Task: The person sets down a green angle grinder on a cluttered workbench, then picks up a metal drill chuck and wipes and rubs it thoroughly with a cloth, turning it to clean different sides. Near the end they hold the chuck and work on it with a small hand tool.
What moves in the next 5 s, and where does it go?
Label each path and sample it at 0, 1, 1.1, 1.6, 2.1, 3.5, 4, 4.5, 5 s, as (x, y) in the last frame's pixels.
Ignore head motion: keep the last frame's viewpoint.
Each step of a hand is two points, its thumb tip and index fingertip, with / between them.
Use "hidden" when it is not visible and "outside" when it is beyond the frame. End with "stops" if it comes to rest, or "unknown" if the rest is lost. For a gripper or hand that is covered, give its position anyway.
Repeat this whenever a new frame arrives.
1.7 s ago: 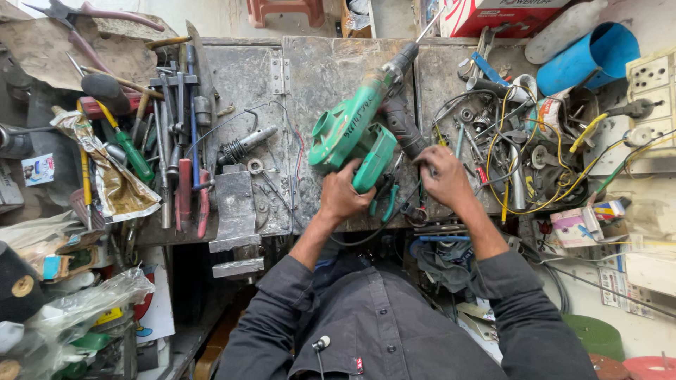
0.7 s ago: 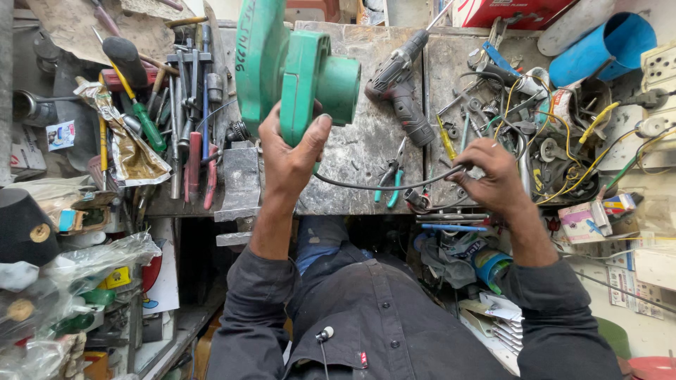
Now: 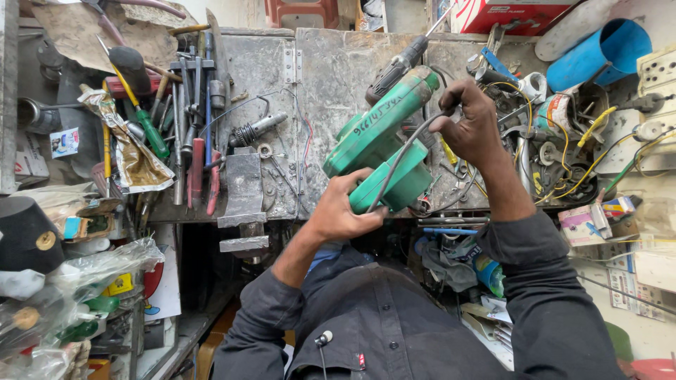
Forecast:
green electric blower with black cord: (382, 142) (318, 97) (345, 112) (362, 113) (321, 86) (340, 115) (221, 159) (117, 153) (130, 128)
left hand: (384, 212)/(381, 186) (348, 141)/(339, 127) (363, 167)/(356, 148) (332, 170)/(351, 143) (358, 133)/(345, 118) (362, 169)/(354, 149) (278, 233)/(258, 209) (180, 173)/(165, 170) (200, 137)/(184, 136)
right hand: (422, 124)/(447, 100) (393, 151)/(396, 138) (390, 122)/(401, 101) (394, 156)/(394, 132) (400, 189)/(392, 168) (391, 132)/(385, 107) (301, 183)/(285, 136) (303, 154)/(291, 132) (401, 168)/(406, 160)

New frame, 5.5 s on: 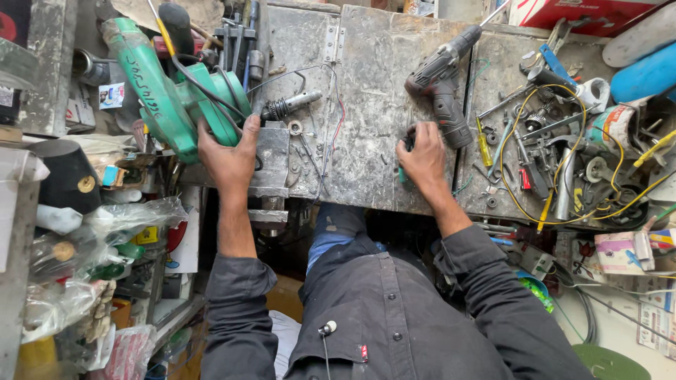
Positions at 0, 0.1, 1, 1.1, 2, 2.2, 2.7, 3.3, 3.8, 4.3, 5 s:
green electric blower with black cord: (174, 97) (178, 97) (154, 85) (156, 82) (164, 90) stops
metal drill chuck shaft with spring: (289, 104) (289, 104) (289, 104) (289, 104) (289, 104) (289, 104) (284, 106) (279, 107) (328, 109) (380, 111) (390, 117)
teal-handled pliers: (406, 156) (403, 150) (408, 134) (408, 134) (408, 134) (408, 134) (408, 134) (416, 138) (422, 141) (422, 140) (416, 138)
red-handled hand tool: (231, 130) (231, 130) (231, 130) (231, 130) (545, 102) (534, 106) stops
left hand: (256, 117)/(224, 116) (253, 116)/(226, 111) (207, 105)/(199, 109) (215, 102)/(203, 106) (251, 112)/(191, 96) (253, 117)/(186, 101) (316, 117)/(308, 95) (325, 93)/(321, 85) (342, 93)/(353, 81) (383, 115)/(387, 94) (390, 133)/(404, 86)
right hand: (398, 139)/(411, 128) (395, 133)/(407, 120) (273, 90)/(279, 87) (281, 87)/(286, 85) outside/(662, 92) (623, 120)/(617, 114) (472, 144)/(484, 130) (409, 153)/(425, 132) (414, 158)/(427, 139) (411, 156)/(424, 136) (405, 148)/(419, 122)

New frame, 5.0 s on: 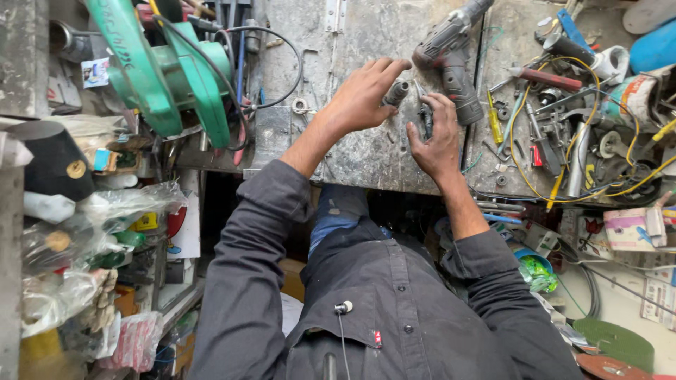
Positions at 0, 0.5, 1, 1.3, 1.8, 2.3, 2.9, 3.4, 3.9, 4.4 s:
dark grey cloth: hidden hidden hidden hidden hidden (292, 242) (401, 164) (398, 107) (403, 112) (395, 121)
teal-handled pliers: (425, 114) (438, 121) stops
left hand: (396, 110)/(411, 58) (218, 210)/(218, 215) (264, 155)/(265, 156) (246, 142)/(256, 137) (231, 144)/(245, 131) (272, 215)/(280, 211) (411, 184)/(407, 178) (346, 132)/(341, 119) (409, 105)/(420, 66) (409, 100)/(403, 86)
right hand: (410, 126)/(426, 98) (396, 109)/(420, 62) (416, 128)/(439, 90) (433, 149)/(448, 120) (432, 152)/(441, 129) (426, 153)/(434, 133) (405, 183)/(392, 165) (391, 98)/(415, 65) (391, 105)/(419, 73) (396, 87)/(404, 78)

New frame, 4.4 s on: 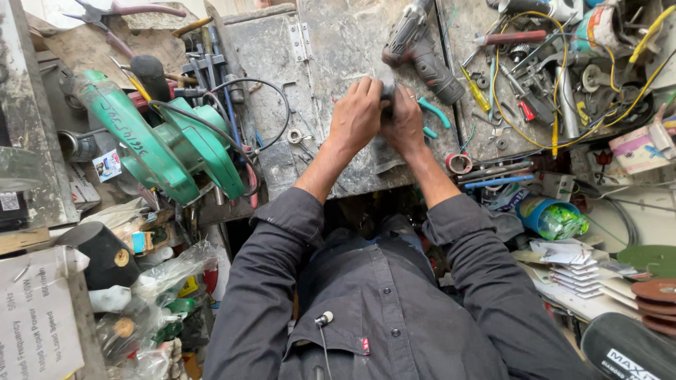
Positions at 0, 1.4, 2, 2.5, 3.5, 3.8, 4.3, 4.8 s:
metal drill chuck shaft with spring: (384, 100) (382, 109) (391, 108) (377, 100) (401, 97) (384, 108) (395, 109) (398, 104)
dark grey cloth: (384, 121) (390, 140) (390, 149) (383, 130) (431, 103) (400, 80) (408, 110) (415, 96)
left hand: (391, 99)/(381, 87) (384, 118)/(389, 92) (384, 115)/(391, 95) (388, 93)/(372, 65) (398, 129)/(390, 97) (383, 128)/(373, 93) (400, 127)/(386, 98) (395, 117)/(397, 97)
right hand: (375, 91)/(381, 81) (372, 119)/(367, 84) (370, 100)/(372, 76) (361, 87)/(370, 67) (461, 42)/(409, 43) (418, 57)/(396, 46) (446, 33)/(389, 47) (455, 33)/(398, 37)

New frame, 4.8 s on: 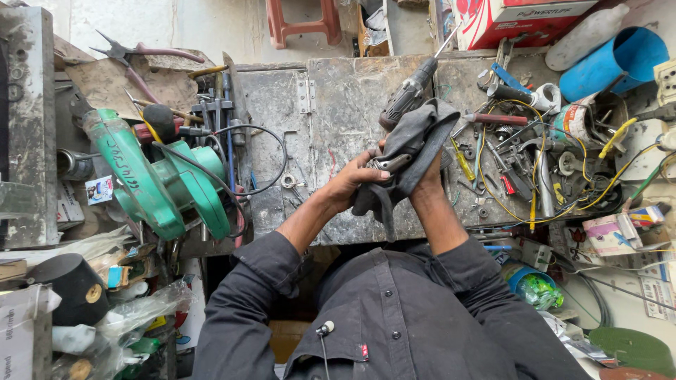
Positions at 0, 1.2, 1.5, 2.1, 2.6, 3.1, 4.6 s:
metal drill chuck shaft with spring: (391, 163) (399, 163) (400, 159) (381, 160) (396, 143) (384, 124) (375, 166)
dark grey cloth: (407, 158) (411, 154) (423, 148) (399, 144) (399, 171) (393, 149) (401, 158)
left hand: (386, 174)/(390, 154) (382, 173)/(393, 143) (386, 182)/(376, 140) (379, 176)/(369, 138) (392, 172)/(380, 136) (382, 164)/(360, 122) (353, 172)/(352, 169)
right hand: (447, 110)/(396, 104) (456, 108)/(407, 99) (448, 117)/(409, 104) (412, 126)/(391, 126) (436, 121)/(407, 110) (373, 149)/(368, 133) (387, 137)/(388, 151)

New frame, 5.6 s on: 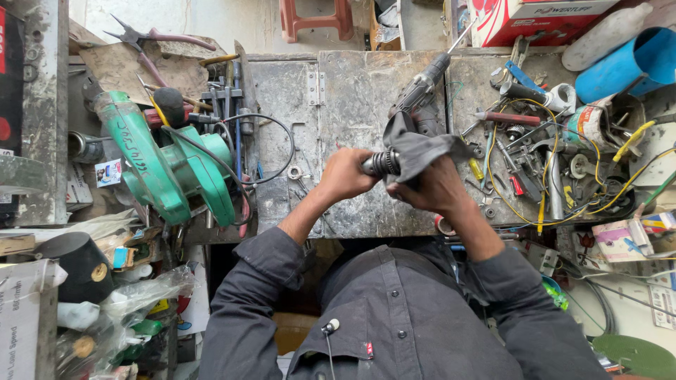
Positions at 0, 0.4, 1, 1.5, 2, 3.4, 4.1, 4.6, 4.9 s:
metal drill chuck shaft with spring: (380, 164) (377, 170) (378, 159) (373, 174) (374, 166) (378, 159) (378, 160) (376, 148) (377, 148)
dark grey cloth: (420, 151) (391, 161) (394, 149) (382, 162) (378, 190) (392, 179) (396, 180) (399, 162) (402, 161)
left hand: (384, 178)/(377, 165) (381, 179)/(369, 175) (361, 170)/(357, 165) (369, 186)/(362, 181) (364, 156)/(362, 160) (365, 147)/(362, 153) (365, 146)/(362, 155) (352, 150)/(353, 148) (358, 160)/(355, 156)
right hand: (395, 184)/(401, 156) (378, 165)/(384, 155) (398, 160)/(398, 131) (389, 167)/(390, 165) (376, 178)/(383, 167) (385, 172)/(388, 165) (382, 178)/(393, 166) (441, 128)/(414, 133) (413, 150)/(412, 143)

